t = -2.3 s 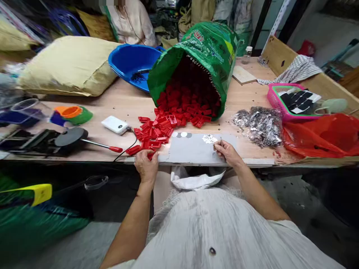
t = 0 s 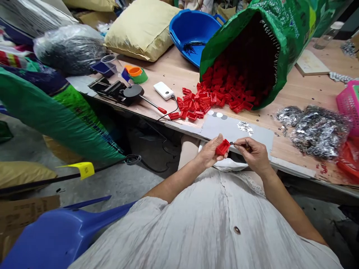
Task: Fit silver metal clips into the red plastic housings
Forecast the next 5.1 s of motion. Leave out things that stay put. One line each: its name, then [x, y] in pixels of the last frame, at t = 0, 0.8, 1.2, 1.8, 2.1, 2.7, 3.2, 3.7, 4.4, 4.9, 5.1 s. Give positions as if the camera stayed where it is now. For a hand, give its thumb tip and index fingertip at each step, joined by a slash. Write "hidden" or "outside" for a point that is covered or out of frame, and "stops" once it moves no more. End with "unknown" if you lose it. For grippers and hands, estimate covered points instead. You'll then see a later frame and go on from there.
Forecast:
red plastic housing: [223, 147] [225, 153] [226, 153] [231, 152] [231, 150] [233, 155] [232, 155] [228, 147] [224, 142] [226, 140] [226, 139]
small yellow-handled screwdriver: [247, 146] [245, 145] [243, 145] [246, 147] [247, 146] [247, 149] [245, 150] [253, 137] [262, 129] [248, 143] [246, 146]
left hand: [222, 132]/[226, 144] [229, 137]/[228, 149] [230, 138]/[229, 149] [232, 140]/[234, 145] [236, 155]/[237, 147] [237, 158]/[240, 150] [237, 161]/[238, 152] [228, 151]/[228, 143] [220, 136]/[223, 140] [228, 141]/[227, 133] [229, 140]/[229, 130]
right hand: [236, 146]/[235, 145] [233, 151]/[227, 151] [235, 148]/[235, 147] [235, 150]/[238, 147] [239, 147]/[241, 147] [236, 152]/[242, 151] [237, 154]/[238, 150] [245, 141]/[245, 138] [257, 131]/[257, 130] [237, 142]/[235, 143] [235, 145]/[232, 145]

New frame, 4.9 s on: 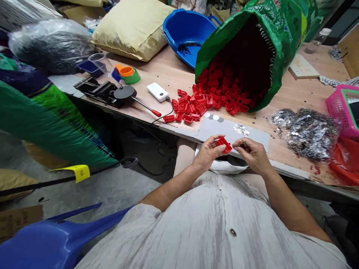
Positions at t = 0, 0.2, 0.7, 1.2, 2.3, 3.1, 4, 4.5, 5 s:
small yellow-handled screwdriver: [246, 147] [244, 151] [244, 149] [240, 147] hidden hidden hidden [253, 138] [254, 137]
left hand: [226, 146]/[224, 137] [227, 145]/[226, 134] [228, 147]/[228, 136] [225, 146]/[225, 137] [224, 147]/[226, 140] [222, 140]/[225, 144] [220, 154]/[215, 151] [198, 129]/[201, 123] [188, 125]/[188, 118]
right hand: [235, 147]/[233, 147] [233, 150]/[230, 150] [231, 153]/[233, 148] [233, 147]/[229, 142] [228, 147]/[225, 146] [230, 152]/[224, 142] [253, 140]/[252, 139] [247, 137]/[248, 139] [250, 138]/[251, 137]

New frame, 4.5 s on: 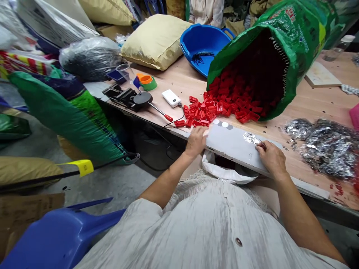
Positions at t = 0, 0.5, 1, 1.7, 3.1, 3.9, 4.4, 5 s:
red plastic housing: hidden hidden [217, 139] [229, 150] [229, 144] stops
left hand: [207, 135]/[210, 129] [197, 130]/[198, 124] [221, 144]/[217, 136] [233, 155]/[231, 147] [233, 149]/[229, 143] stops
right hand: [258, 147]/[258, 148] [260, 148]/[262, 146] [261, 147]/[258, 146] [260, 147]/[258, 146] [300, 150]/[290, 146] [293, 144]/[290, 143] [288, 146]/[283, 145] [288, 154]/[285, 154]

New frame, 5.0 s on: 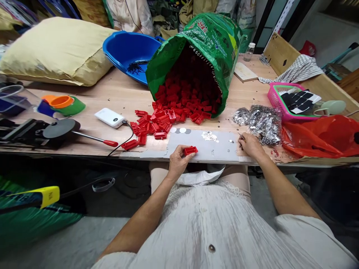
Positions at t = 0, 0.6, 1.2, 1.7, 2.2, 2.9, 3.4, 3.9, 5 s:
red plastic housing: [191, 150] [191, 150] [205, 158] [206, 161] [207, 161] [208, 159] [207, 158] [201, 157] [201, 162]
silver metal clip: [231, 141] [231, 141] [211, 153] [210, 154] [211, 155] [210, 153] [210, 153] [211, 153] [208, 157]
left hand: [195, 153]/[190, 149] [195, 153]/[190, 149] [208, 155]/[209, 157] [209, 157]/[211, 160] [210, 157]/[212, 159] [208, 156]/[210, 160] [206, 156]/[208, 160] [209, 161]/[203, 152] [208, 165]/[202, 156]
right hand: [241, 140]/[240, 140] [234, 141]/[233, 142] [213, 155]/[214, 154] [212, 156]/[212, 155] [212, 156]/[212, 155] [212, 156]/[210, 155] [212, 156]/[211, 154] [214, 155]/[213, 155] [211, 160]/[207, 160]

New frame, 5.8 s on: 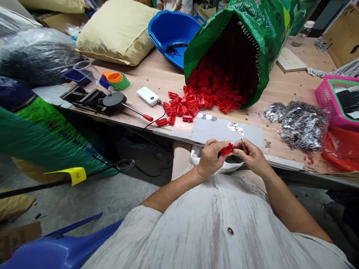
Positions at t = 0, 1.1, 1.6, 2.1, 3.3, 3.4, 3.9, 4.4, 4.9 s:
left hand: [233, 154]/[231, 145] [231, 153]/[232, 137] [233, 155]/[231, 144] [231, 154]/[231, 144] [231, 154]/[228, 144] [231, 154]/[227, 144] stops
right hand: [235, 150]/[234, 149] [233, 154]/[229, 154] [234, 151]/[231, 149] stops

